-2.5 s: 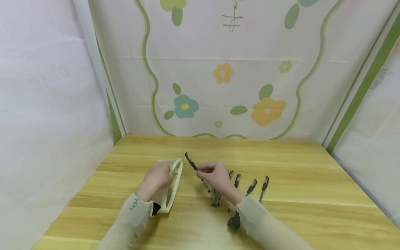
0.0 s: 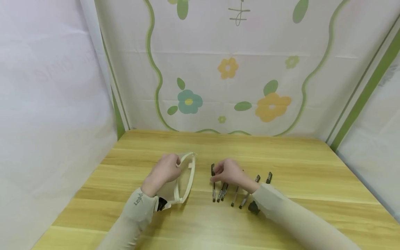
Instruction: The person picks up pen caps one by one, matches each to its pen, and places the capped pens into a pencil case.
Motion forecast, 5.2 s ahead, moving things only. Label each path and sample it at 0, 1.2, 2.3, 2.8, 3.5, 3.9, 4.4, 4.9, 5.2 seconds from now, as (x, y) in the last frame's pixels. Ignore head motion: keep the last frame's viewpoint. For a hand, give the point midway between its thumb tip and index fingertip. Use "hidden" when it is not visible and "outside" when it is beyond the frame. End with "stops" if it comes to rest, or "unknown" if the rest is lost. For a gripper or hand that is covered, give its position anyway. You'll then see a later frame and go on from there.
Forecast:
black capped gel pen: (213, 183) (209, 180) (211, 176) (203, 178) (194, 179) (192, 177) hidden hidden hidden
right hand: (212, 179) (207, 181) (205, 175) (197, 177) (190, 178) (189, 175) (186, 174) (212, 173) (228, 176)

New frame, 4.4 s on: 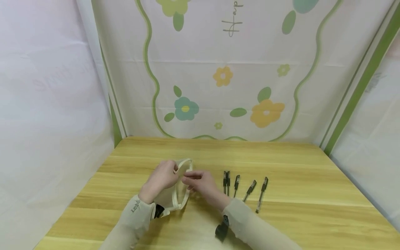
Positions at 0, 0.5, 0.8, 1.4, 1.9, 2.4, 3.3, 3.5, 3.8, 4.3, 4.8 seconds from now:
black capped gel pen: (225, 188) (225, 188) (225, 188) (223, 193) (220, 193) (219, 194) (220, 194) (220, 194) (220, 192) (219, 192) (217, 187)
right hand: (182, 179) (208, 178) (224, 181) (227, 180) (221, 184) (220, 189) (217, 195) (216, 195) (215, 194) (215, 193) (212, 185)

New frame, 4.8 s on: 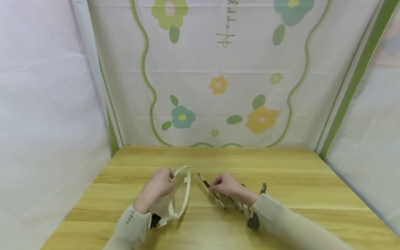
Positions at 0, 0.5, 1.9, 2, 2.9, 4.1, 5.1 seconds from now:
black capped gel pen: (212, 191) (208, 184) (199, 190) (198, 191) (195, 194) hidden hidden
right hand: (210, 192) (205, 184) (197, 189) (196, 189) (194, 194) (182, 193) (228, 191)

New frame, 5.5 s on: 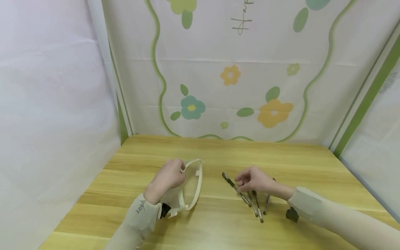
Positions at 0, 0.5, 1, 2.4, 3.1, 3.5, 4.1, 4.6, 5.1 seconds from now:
black capped gel pen: (237, 190) (237, 190) (237, 191) (230, 192) (208, 187) (198, 184) hidden hidden hidden
right hand: (238, 188) (236, 190) (234, 191) (227, 191) (206, 185) (196, 183) (193, 180) (238, 177) (254, 185)

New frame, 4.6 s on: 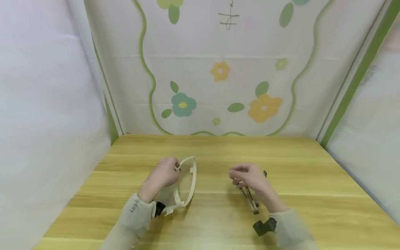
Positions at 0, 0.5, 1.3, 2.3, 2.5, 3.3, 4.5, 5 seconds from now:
black capped gel pen: (248, 197) (248, 197) (248, 197) (245, 196) (244, 197) (241, 198) (240, 193) (231, 192)
right hand: (229, 172) (246, 179) (240, 181) (241, 186) (240, 187) (235, 192) (235, 184) (227, 182)

